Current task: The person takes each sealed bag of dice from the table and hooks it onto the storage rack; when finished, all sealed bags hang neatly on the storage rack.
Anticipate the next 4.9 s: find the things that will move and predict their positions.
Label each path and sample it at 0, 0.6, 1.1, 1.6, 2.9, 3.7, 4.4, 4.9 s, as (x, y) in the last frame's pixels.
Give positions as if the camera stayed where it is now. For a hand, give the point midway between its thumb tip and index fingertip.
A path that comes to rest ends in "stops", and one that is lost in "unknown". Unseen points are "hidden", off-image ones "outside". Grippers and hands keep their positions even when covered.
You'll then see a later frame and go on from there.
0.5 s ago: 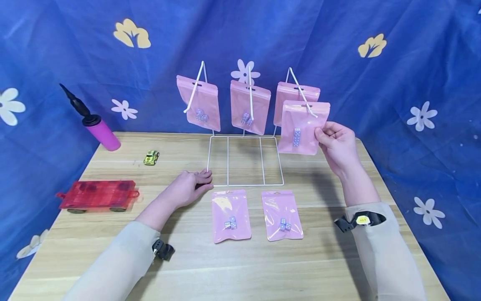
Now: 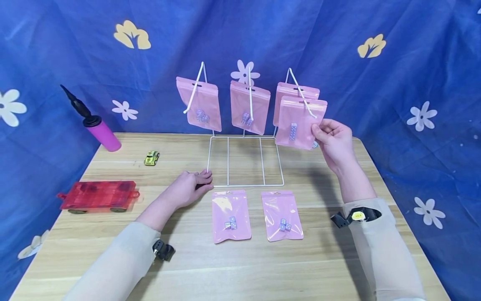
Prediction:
pink sealed bag of dice: (282, 216) (282, 216) (282, 216) (282, 216) (282, 204) (283, 160) (253, 144) (250, 138)
right hand: (301, 124) (304, 143) (295, 178) (287, 203) (284, 200) (288, 161) (261, 143) (256, 138)

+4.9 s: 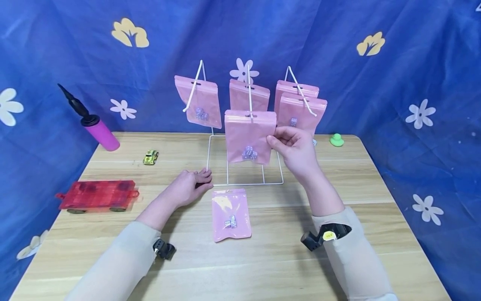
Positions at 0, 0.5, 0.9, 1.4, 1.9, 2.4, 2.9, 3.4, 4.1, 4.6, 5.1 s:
pink sealed bag of dice: (250, 137) (247, 128) (248, 124) stops
pink sealed bag of dice: (231, 215) (231, 215) (231, 215) (231, 215) (231, 215) (231, 215) (231, 215) (231, 215) (237, 202) (243, 187) (240, 170)
right hand: (256, 137) (251, 129) (252, 126) (256, 140) (252, 172) (244, 196) (236, 207) (233, 212) (239, 197) (246, 186) (245, 170)

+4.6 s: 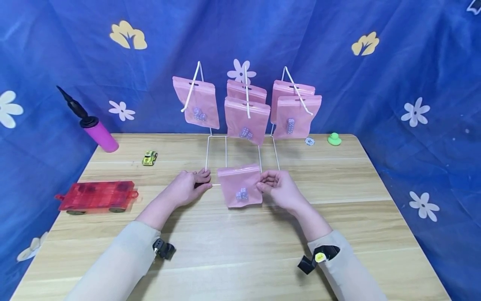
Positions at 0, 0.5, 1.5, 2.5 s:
pink sealed bag of dice: (241, 186) (238, 169) (196, 144) (190, 134)
right hand: (245, 185) (243, 169) (207, 145) (196, 135)

